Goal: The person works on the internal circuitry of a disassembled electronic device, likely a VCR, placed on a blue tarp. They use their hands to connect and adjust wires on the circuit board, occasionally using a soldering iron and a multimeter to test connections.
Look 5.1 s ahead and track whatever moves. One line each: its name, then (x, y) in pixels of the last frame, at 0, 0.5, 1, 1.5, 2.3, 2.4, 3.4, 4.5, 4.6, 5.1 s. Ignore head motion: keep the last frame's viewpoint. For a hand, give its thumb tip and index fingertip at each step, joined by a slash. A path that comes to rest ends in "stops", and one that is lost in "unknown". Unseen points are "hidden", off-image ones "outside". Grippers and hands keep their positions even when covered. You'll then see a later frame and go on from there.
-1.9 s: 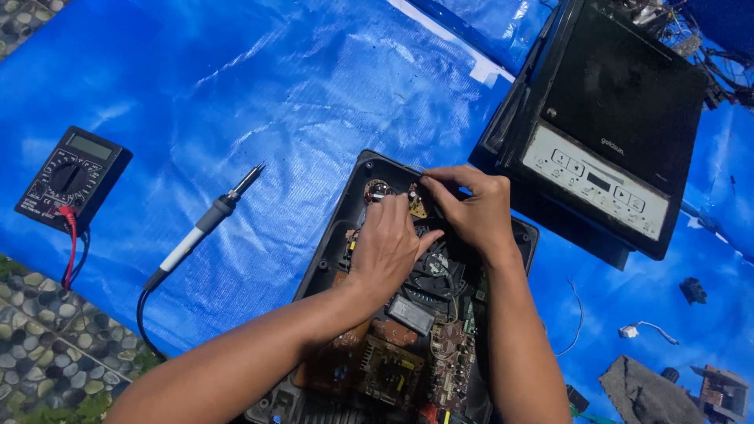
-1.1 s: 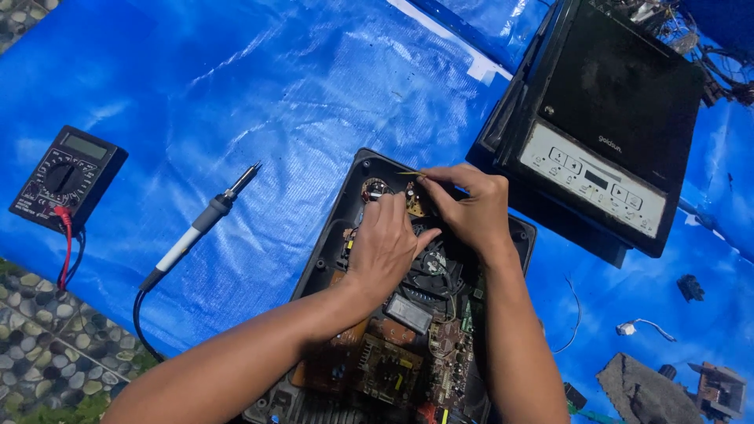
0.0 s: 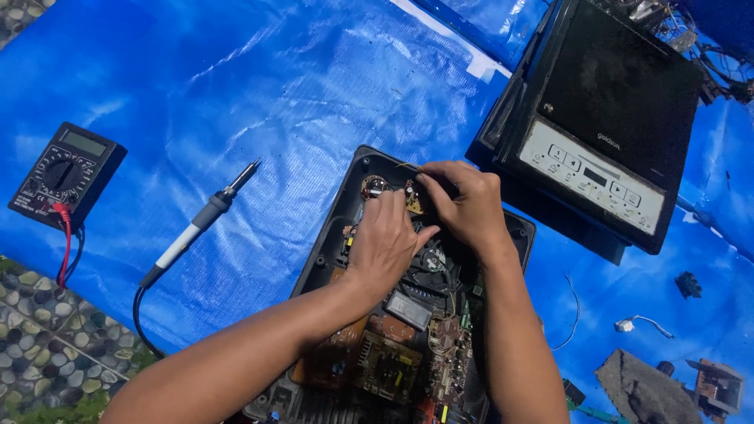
thin yellow wire: (412, 167) (422, 159) (411, 165) (399, 173) (392, 174) (391, 174) (384, 172) hidden hidden hidden
left hand: (438, 225)/(394, 212) (433, 226)/(394, 212) (431, 227)/(392, 205) (430, 230)/(395, 195) (437, 239)/(396, 205) (434, 235)/(396, 204) (430, 232)/(397, 207) (420, 236)/(396, 212) (410, 228)/(388, 213) (394, 215)/(370, 205)
right hand: (423, 177)/(419, 170) (423, 175)/(416, 147) (417, 170)/(411, 162) (409, 173)/(404, 167) (402, 174)/(400, 170) (401, 173)/(398, 169) (394, 173)/(389, 167) (396, 178)/(387, 180) stops

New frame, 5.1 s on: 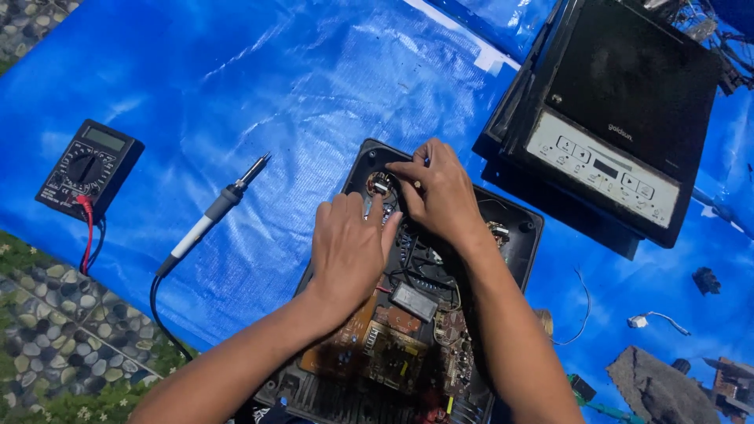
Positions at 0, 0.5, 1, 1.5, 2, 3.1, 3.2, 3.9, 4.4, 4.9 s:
left hand: (400, 209)/(377, 199) (403, 202)/(371, 188) (378, 200)/(359, 181) (340, 208)/(318, 189) (283, 224)/(271, 212) (276, 233)/(267, 217) stops
right hand: (405, 176)/(393, 173) (406, 180)/(391, 173) (404, 181)/(390, 162) (404, 181)/(401, 171) (402, 185)/(403, 181) (432, 191)/(430, 177) (432, 189)/(429, 175) (424, 192)/(421, 181) (424, 192)/(419, 172) (427, 190)/(426, 178)

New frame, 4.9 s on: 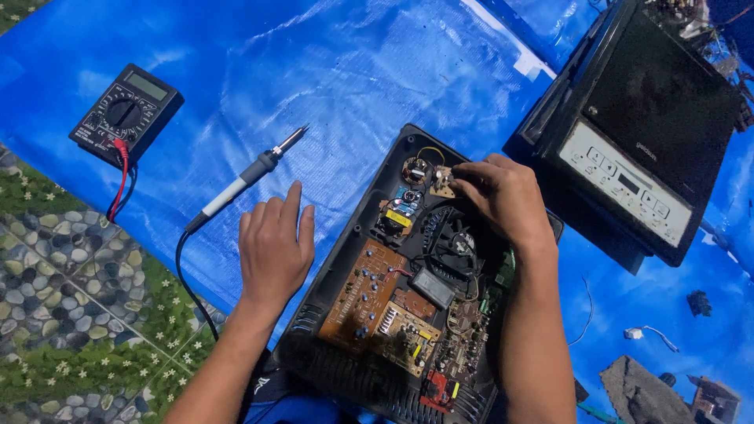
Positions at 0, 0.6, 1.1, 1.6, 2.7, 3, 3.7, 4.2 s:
right hand: (458, 183)/(459, 171) (453, 186)/(457, 173) (454, 182)/(457, 169) (453, 167)/(450, 156) (429, 196)/(419, 188) (428, 200)/(416, 191) (432, 194)/(418, 186) (470, 191)/(458, 181)

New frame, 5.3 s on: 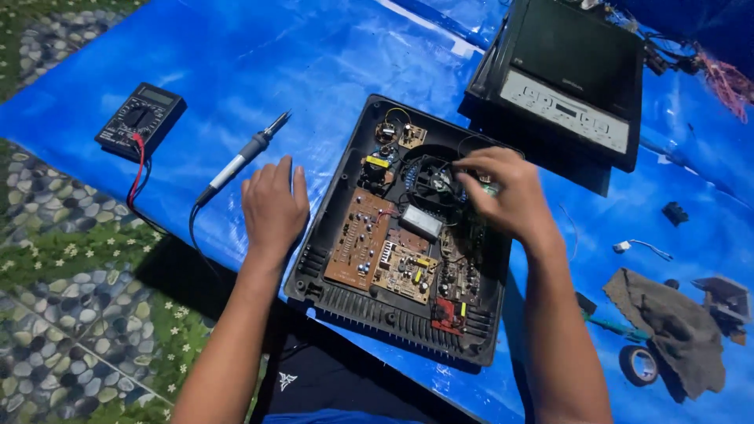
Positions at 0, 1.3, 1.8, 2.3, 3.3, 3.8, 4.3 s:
thin grey wire: (576, 236) hidden (559, 212) (540, 233) (469, 315) (452, 272) (444, 250)
left hand: (301, 167)/(289, 160) (295, 161)/(285, 154) (300, 166)/(289, 155) (285, 168)/(281, 150) (428, 323)/(431, 319) (383, 279)/(395, 270) (382, 259)/(388, 248)
right hand: (462, 177)/(459, 167) (452, 147)/(452, 126) (566, 226)/(579, 214) (605, 223)/(609, 216) (516, 329)/(513, 313) (517, 286)/(513, 271) (511, 269)/(507, 256)

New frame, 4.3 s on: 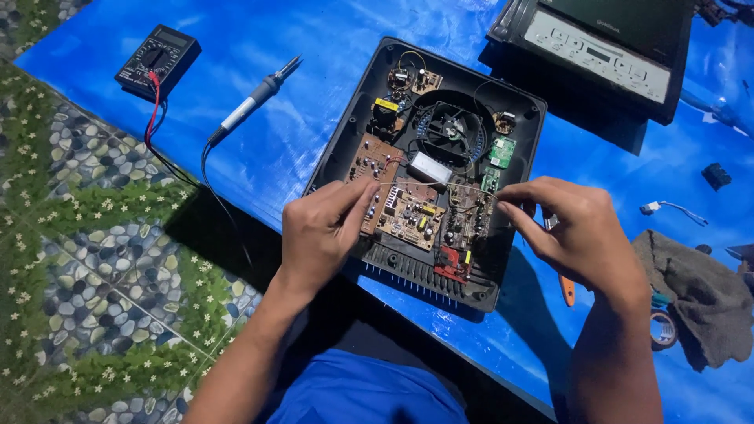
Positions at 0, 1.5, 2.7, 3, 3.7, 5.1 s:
thin grey wire: (436, 185) (444, 164) (452, 159) (449, 162) (447, 162) (468, 159)
left hand: (370, 189)/(377, 179) (405, 183)/(415, 180) (413, 173)/(418, 169) (411, 179)/(416, 176) (409, 183)/(411, 182) (424, 172)/(424, 172)
right hand: (508, 210)/(505, 196) (480, 193)/(479, 185) (492, 180)/(488, 174) (485, 181)/(484, 175) (484, 172)/(479, 166) (511, 173)/(512, 158)

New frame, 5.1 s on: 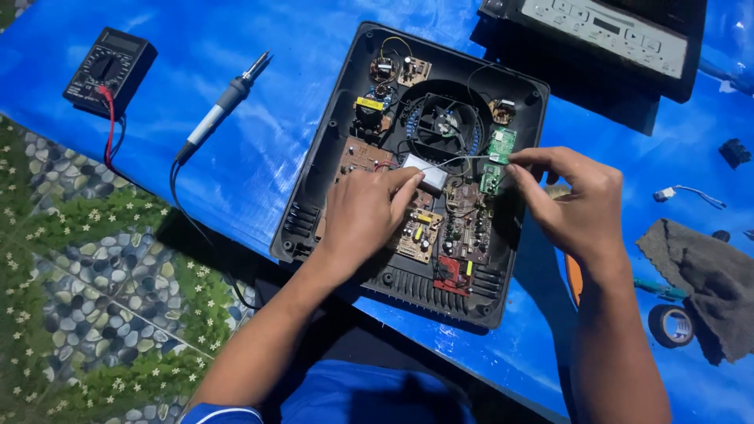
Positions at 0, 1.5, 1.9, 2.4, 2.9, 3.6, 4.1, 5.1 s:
thin grey wire: (464, 158) (502, 123) (473, 133) (436, 150) (392, 156) (407, 151) (420, 141) (388, 120)
left hand: (414, 177)/(415, 174) (470, 167)/(467, 166) (440, 168)/(442, 161) (388, 175)/(384, 170) (347, 178)/(347, 173) (370, 176)/(371, 174) (384, 168)/(384, 165) (338, 182)/(348, 172)
right hand: (515, 171)/(517, 154) (535, 115)/(536, 102) (518, 135)/(516, 123) (488, 165)/(486, 154) (440, 177)/(436, 163) (451, 170)/(448, 155) (468, 162)/(467, 151) (432, 178)/(443, 162)

